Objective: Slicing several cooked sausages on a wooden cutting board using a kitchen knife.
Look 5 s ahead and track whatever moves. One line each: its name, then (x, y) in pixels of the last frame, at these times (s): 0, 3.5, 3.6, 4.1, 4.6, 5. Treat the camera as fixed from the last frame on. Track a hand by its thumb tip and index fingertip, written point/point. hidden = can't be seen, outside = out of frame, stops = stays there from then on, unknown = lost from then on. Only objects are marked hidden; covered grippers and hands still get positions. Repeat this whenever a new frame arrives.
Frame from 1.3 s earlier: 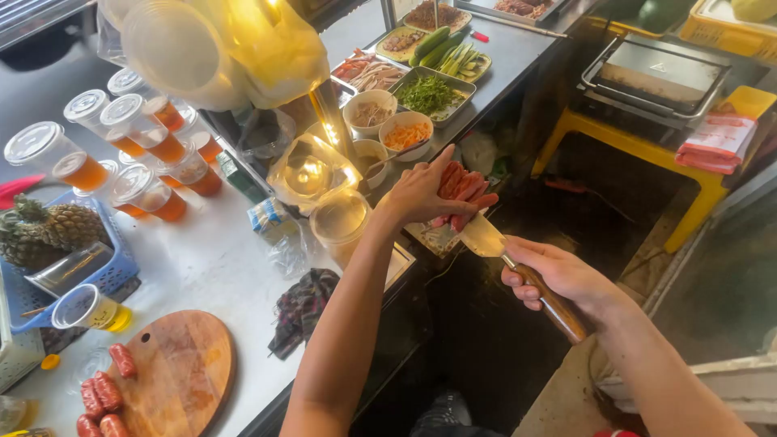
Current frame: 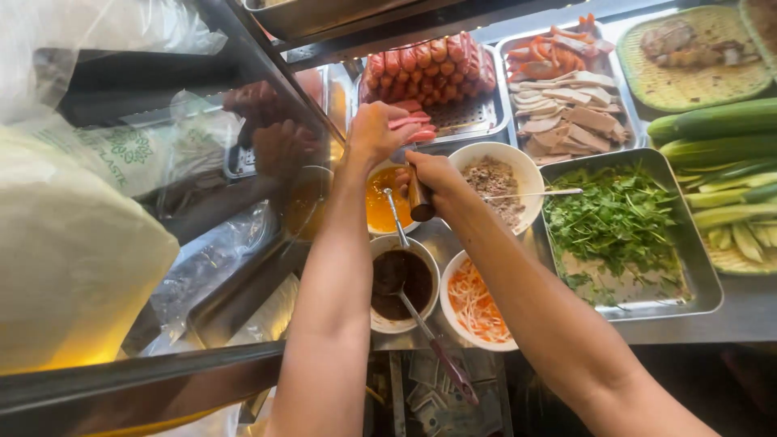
kitchen knife with wooden handle: (419, 188) outside outside outside outside outside
left hand: (415, 128)/(413, 120) outside outside (28, 362)/(18, 353) (1, 436)/(2, 414) outside/(13, 413)
right hand: (410, 148)/(406, 159) outside outside outside outside outside

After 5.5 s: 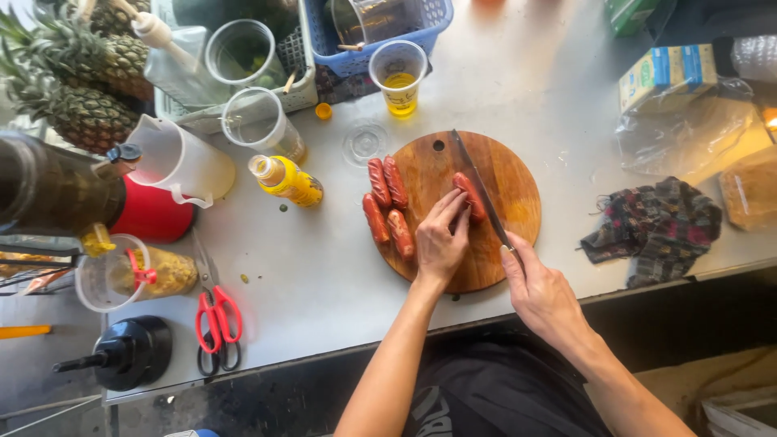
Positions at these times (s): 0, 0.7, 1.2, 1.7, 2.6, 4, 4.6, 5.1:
kitchen knife with wooden handle: (484, 200) (481, 210) (472, 196) (480, 212) (487, 227) (487, 213) (468, 201) (471, 208)
cooked red sausage: (470, 195) (466, 195) (465, 197) (466, 198) (466, 193) (488, 177) stops
cooked red sausage: (401, 233) (401, 233) (401, 233) (401, 233) (401, 233) (455, 191) stops
right hand: (503, 256)/(498, 238) (502, 260)/(495, 244) (494, 250)/(488, 234) (500, 267)/(494, 249) (512, 283)/(504, 262) (507, 265)/(502, 246) (490, 254)/(484, 236) (495, 264)/(487, 246)

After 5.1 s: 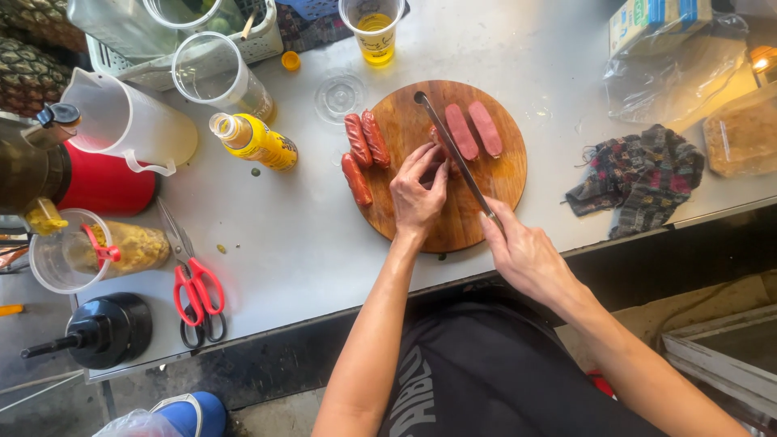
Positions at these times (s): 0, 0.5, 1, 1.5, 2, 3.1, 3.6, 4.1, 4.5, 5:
kitchen knife with wooden handle: (460, 163) (468, 174) (456, 158) (486, 185) (490, 191) (462, 167) (468, 160) (460, 175) (461, 171) (453, 156)
cooked red sausage: (474, 130) (474, 130) (474, 130) (474, 130) (474, 130) (474, 130) (482, 126) (489, 122) stops
cooked red sausage: (442, 146) (446, 148) (449, 147) (458, 143) (449, 138) (440, 135) (449, 132) (456, 130) stops
scored red sausage: (375, 138) (375, 138) (375, 138) (375, 138) (375, 138) (375, 138) (375, 138) (398, 133) (439, 155) (438, 151)
left hand: (452, 165)/(443, 146) (453, 165)/(443, 147) (453, 165)/(444, 148) (441, 165)/(426, 141) (448, 161)/(429, 132) (434, 150)/(413, 125) (431, 143)/(417, 126) (406, 151)/(392, 132) (439, 163)/(427, 144) (436, 162)/(427, 146)
right hand: (485, 220)/(477, 202) (491, 228)/(482, 210) (481, 213)/(473, 197) (509, 241)/(501, 221) (514, 247)/(507, 226) (486, 216)/(477, 201) (491, 218)/(482, 201) (490, 230)/(478, 211) (487, 221)/(477, 203) (477, 211)/(469, 191)

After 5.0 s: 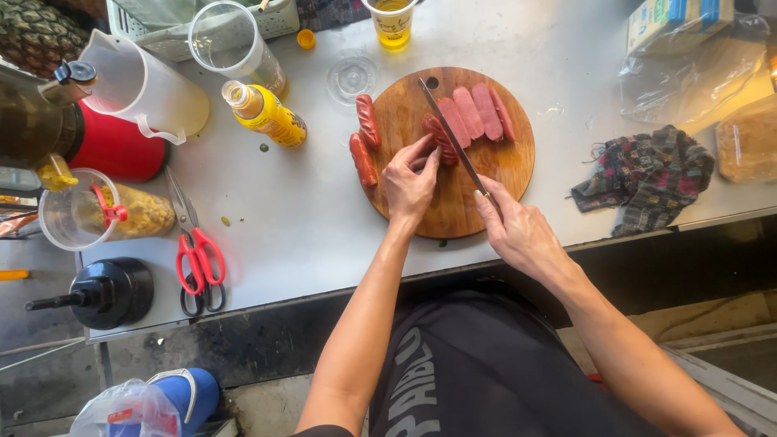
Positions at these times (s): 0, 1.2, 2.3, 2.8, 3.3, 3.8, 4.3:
kitchen knife with wooden handle: (455, 143) (444, 138) (460, 168) (442, 141) (480, 196) (458, 173) (482, 186)
right hand: (477, 199)/(470, 181) (471, 196)/(464, 179) (483, 221)/(476, 206) (465, 196)/(459, 181) (508, 252)/(501, 232) (484, 223)/(475, 207) (506, 242)/(502, 221)

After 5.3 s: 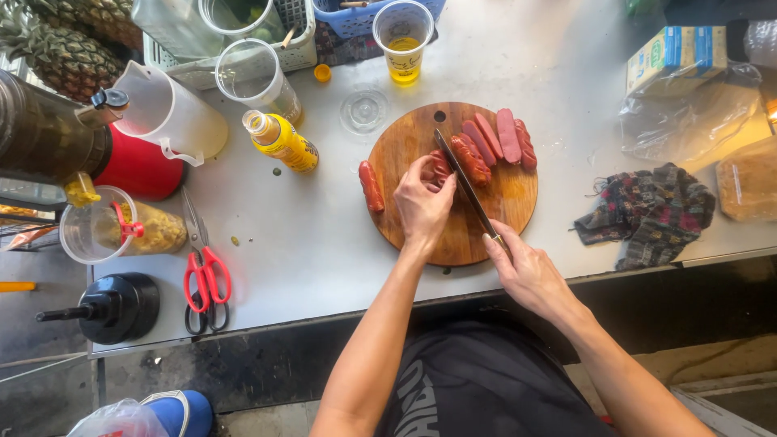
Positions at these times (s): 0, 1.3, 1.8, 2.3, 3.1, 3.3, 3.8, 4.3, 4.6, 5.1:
kitchen knife with wooden handle: (467, 188) (455, 176) (465, 197) (465, 197) (465, 210) (463, 206) (453, 180) (440, 172) stops
scored red sausage: (439, 168) (445, 173) (445, 172) (449, 172) (453, 168) (461, 167) stops
cooked red sausage: (370, 186) (370, 186) (370, 186) (370, 186) (370, 186) (378, 181) (435, 173) stops
left hand: (453, 178)/(436, 158) (448, 181)/(443, 167) (449, 182)/(443, 167) (449, 185)/(444, 171) (391, 178)/(387, 172) (390, 190)/(369, 175) (440, 182)/(427, 162) (441, 182)/(434, 166) stops
right hand: (488, 241)/(484, 224) (479, 230)/(472, 216) (486, 244)/(481, 230) (487, 247)/(479, 231) (498, 260)/(485, 242) (492, 250)/(483, 237) (476, 230)/(471, 214) (463, 222)/(458, 208) (464, 223)/(459, 208) (467, 227)/(460, 214)

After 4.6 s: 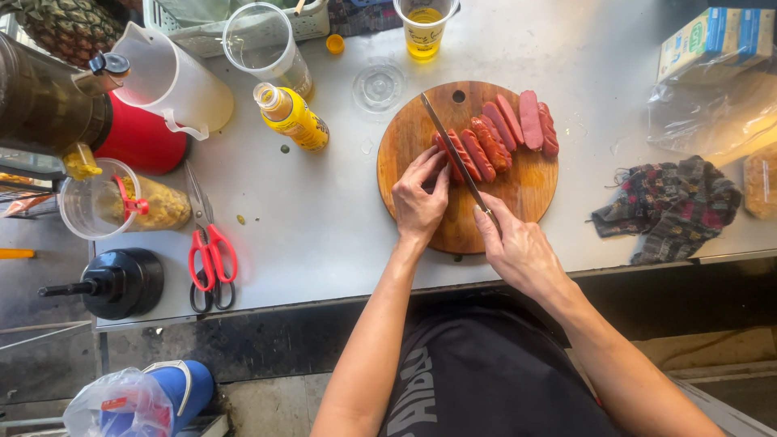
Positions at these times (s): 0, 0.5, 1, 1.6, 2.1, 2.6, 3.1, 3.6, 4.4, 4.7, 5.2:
kitchen knife with wooden handle: (456, 157) (458, 162) (451, 151) (466, 184) (484, 206) (494, 187) (486, 197) (569, 160) (490, 181) (517, 175) (545, 172)
cooked red sausage: (538, 123) (538, 123) (538, 123) (538, 123) (538, 123) (538, 123) (538, 123) (538, 123) (444, 141) (441, 134) (508, 148)
cooked red sausage: (504, 123) (504, 123) (504, 123) (504, 123) (504, 123) (504, 123) (504, 123) (504, 123) (449, 159) (463, 149) (463, 149)
scored red sausage: (492, 143) (492, 143) (492, 143) (492, 143) (492, 143) (492, 143) (492, 143) (493, 142) (449, 172) (467, 171) (467, 171)
scored red sausage: (477, 155) (477, 155) (477, 155) (477, 155) (477, 155) (477, 155) (477, 155) (482, 150) (439, 179) (449, 182) (449, 182)
cooked red sausage: (455, 158) (453, 156) (455, 154) (454, 150) (456, 149) (451, 157) (455, 157) (474, 158) (432, 191) (440, 193) (440, 193)
left hand: (452, 167)/(447, 151) (451, 167)/(447, 152) (450, 167)/(445, 152) (446, 166)/(442, 152) (433, 173)/(422, 148) (433, 165)/(411, 147) (431, 165)/(405, 136) (498, 169)/(455, 115) (462, 188)/(425, 134) (447, 123)/(428, 115) (518, 143)/(520, 126)
right hand: (477, 213)/(471, 197) (480, 217)/(472, 203) (473, 210)/(466, 195) (486, 232)/(476, 217) (514, 264)/(507, 248) (518, 251)/(509, 227) (513, 250)/(504, 233) (574, 211)/(577, 195) (512, 237)/(507, 216) (532, 231)/(528, 213) (554, 228)/(548, 216)

